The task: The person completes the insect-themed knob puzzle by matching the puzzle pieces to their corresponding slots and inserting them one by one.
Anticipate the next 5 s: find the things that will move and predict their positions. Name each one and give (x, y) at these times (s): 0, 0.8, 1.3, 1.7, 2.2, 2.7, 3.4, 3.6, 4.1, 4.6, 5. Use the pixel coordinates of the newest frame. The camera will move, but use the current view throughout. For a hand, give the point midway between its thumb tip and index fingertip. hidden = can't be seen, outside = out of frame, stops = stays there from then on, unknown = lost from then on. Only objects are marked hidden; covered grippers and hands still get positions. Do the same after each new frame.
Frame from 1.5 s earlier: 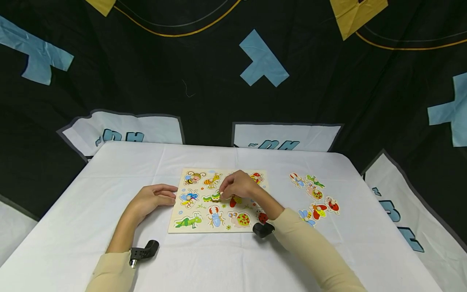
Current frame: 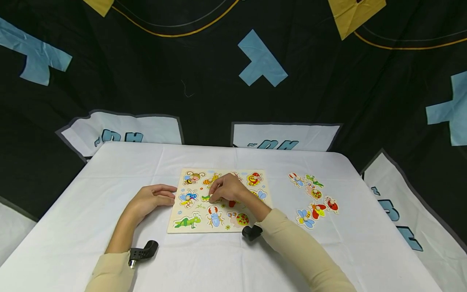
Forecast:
right hand: (206, 197) (206, 197) (205, 198) (206, 197) (214, 193) (230, 188) (254, 186) (262, 186) (278, 187) (292, 191) (302, 197)

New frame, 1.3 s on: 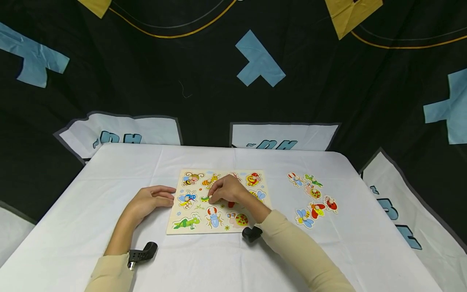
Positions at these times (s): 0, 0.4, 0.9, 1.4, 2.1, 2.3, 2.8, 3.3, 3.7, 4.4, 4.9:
right hand: (204, 198) (205, 198) (213, 194) (229, 189) (253, 186) (261, 186) (277, 187) (291, 191) (301, 197) (307, 205) (308, 208)

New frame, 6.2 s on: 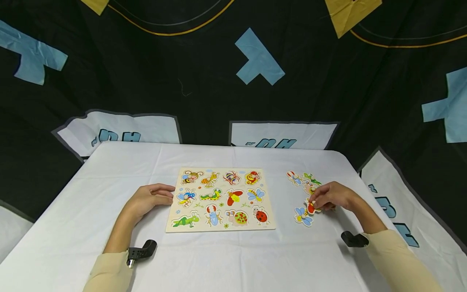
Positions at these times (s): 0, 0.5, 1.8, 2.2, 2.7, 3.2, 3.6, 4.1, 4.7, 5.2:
red-winged firefly puzzle piece: (313, 206) (307, 202) (286, 193) (277, 192) (266, 192) (255, 192) (248, 192) (240, 196) (233, 197) (232, 197)
right hand: (305, 202) (299, 198) (278, 189) (269, 188) (258, 188) (248, 188) (241, 188) (233, 191) (227, 194) (226, 194)

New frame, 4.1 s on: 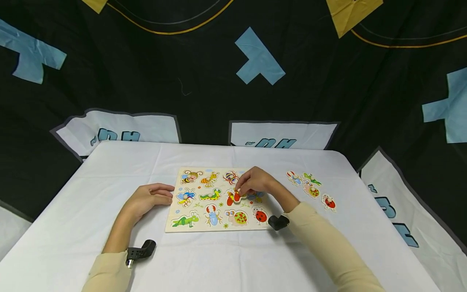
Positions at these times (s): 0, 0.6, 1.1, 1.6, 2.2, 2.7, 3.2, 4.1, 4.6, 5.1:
right hand: (233, 191) (227, 194) (226, 194) (226, 195) (226, 194) (226, 195) (227, 193) (252, 188) (269, 191) (283, 199)

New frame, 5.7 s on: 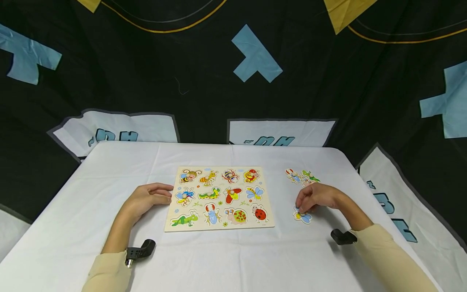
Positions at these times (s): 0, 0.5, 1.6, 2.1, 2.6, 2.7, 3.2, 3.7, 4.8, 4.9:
blue-winged butterfly puzzle piece: (302, 215) (302, 214) (302, 214) (302, 213) (296, 208) (293, 206) (284, 198) (273, 195) (254, 194) (254, 194)
right hand: (293, 209) (296, 213) (295, 214) (295, 213) (291, 207) (289, 205) (281, 199) (270, 194) (251, 192) (251, 192)

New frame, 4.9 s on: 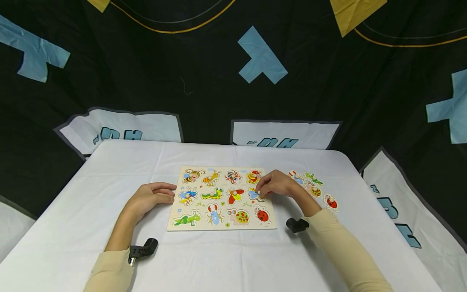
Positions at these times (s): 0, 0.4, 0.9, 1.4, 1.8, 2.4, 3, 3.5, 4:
right hand: (253, 193) (253, 194) (253, 194) (252, 194) (252, 194) (252, 194) (262, 187) (277, 174) (294, 165)

